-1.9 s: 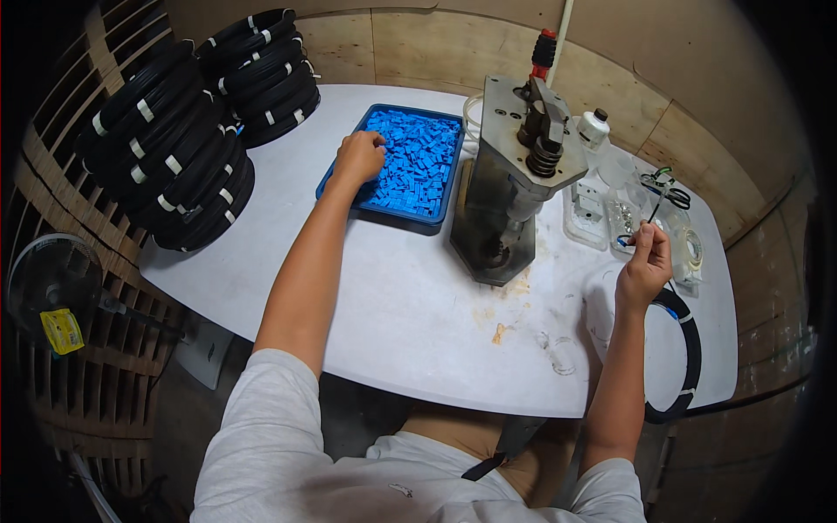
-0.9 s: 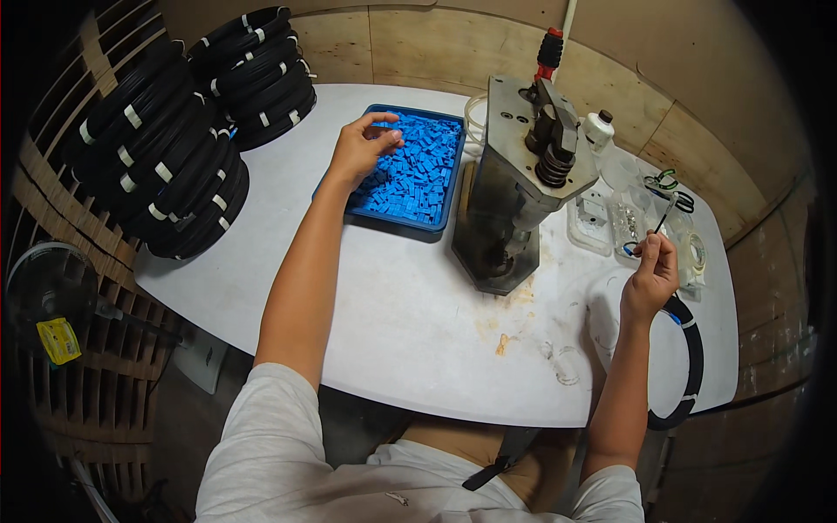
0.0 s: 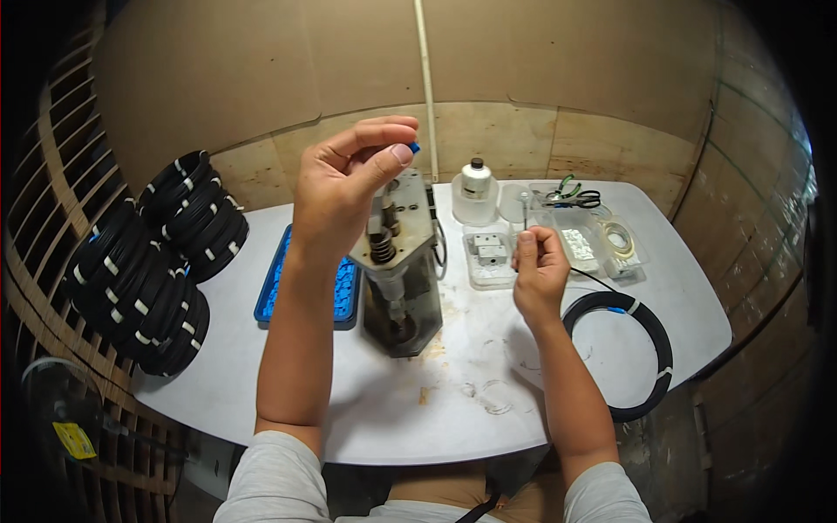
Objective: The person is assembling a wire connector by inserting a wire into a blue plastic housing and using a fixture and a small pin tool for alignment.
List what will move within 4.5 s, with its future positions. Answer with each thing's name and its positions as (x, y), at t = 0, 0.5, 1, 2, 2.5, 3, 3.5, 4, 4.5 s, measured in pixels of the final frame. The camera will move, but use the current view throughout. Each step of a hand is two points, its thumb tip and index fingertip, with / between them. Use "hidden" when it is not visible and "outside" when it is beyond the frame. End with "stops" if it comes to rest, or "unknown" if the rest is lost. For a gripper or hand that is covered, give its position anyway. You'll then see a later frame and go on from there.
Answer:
small blue plastic connector housing: (413, 148) (521, 216) stops
coiled black cable with white connector tip: (526, 222) (539, 236) (530, 241) stops
left hand: (408, 155)/(412, 133) (518, 217)/(516, 198) (517, 224)/(519, 203) stops
right hand: (524, 234)/(522, 238) (535, 249)/(536, 256) (527, 255)/(527, 260) (523, 251)/(519, 257) (525, 248)/(524, 270) stops

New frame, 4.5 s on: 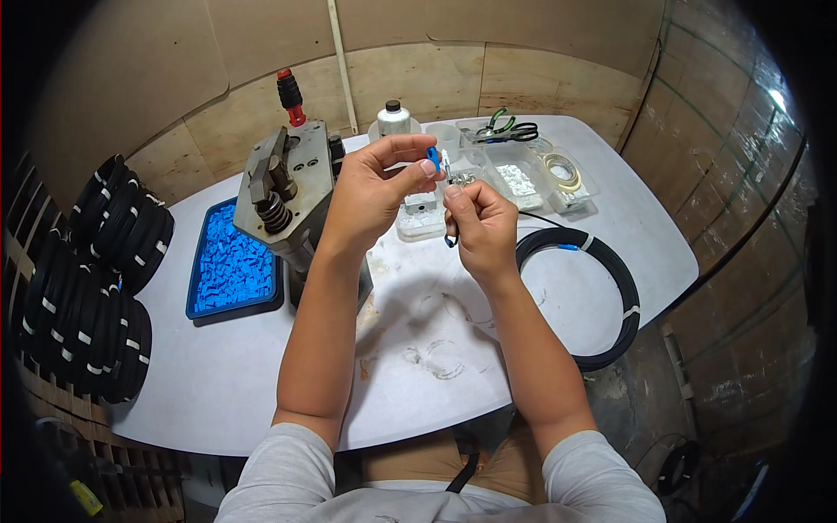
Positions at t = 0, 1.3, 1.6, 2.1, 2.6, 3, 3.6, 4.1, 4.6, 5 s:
small blue plastic connector housing: (433, 158) (434, 160) (432, 160) (425, 158) (454, 161) (526, 162) (558, 168) (545, 165) stops
coiled black cable with white connector tip: (449, 178) hidden (441, 183) (435, 179) (458, 181) (529, 179) (561, 189) (554, 189) stops
left hand: (433, 164)/(433, 143) (435, 168)/(435, 144) (429, 165)/(429, 143) (422, 165)/(423, 142) (449, 168)/(452, 145) (522, 167)/(527, 147) (552, 171)/(560, 154) (541, 169)/(548, 152) stops

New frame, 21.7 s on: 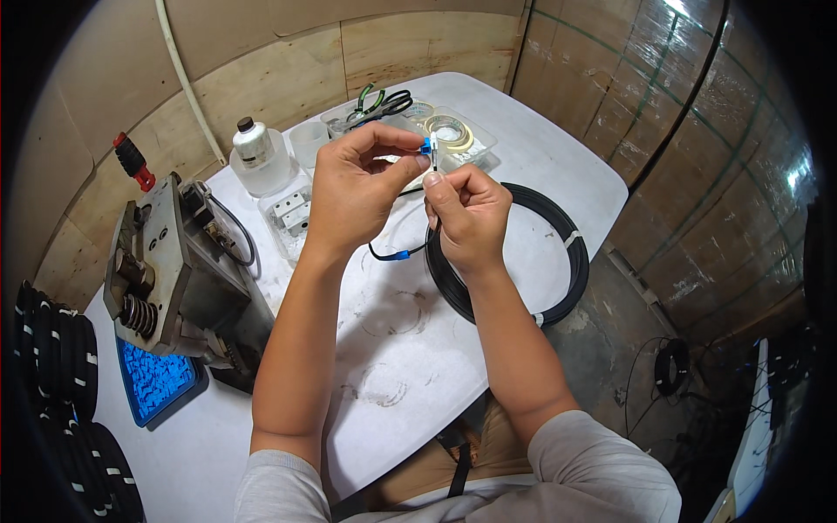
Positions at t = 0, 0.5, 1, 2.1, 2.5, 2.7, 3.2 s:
small blue plastic connector housing: (425, 145) (426, 146) (426, 145) (421, 142) (402, 134) stops
coiled black cable with white connector tip: (434, 165) (435, 165) hidden (434, 164) (427, 168) (421, 172) (417, 174)
left hand: (423, 159)/(420, 144) (424, 159)/(420, 143) (424, 158)/(419, 141) (423, 154)/(415, 136) (390, 130)/(393, 122) (389, 129)/(395, 130) (393, 130)/(404, 131)

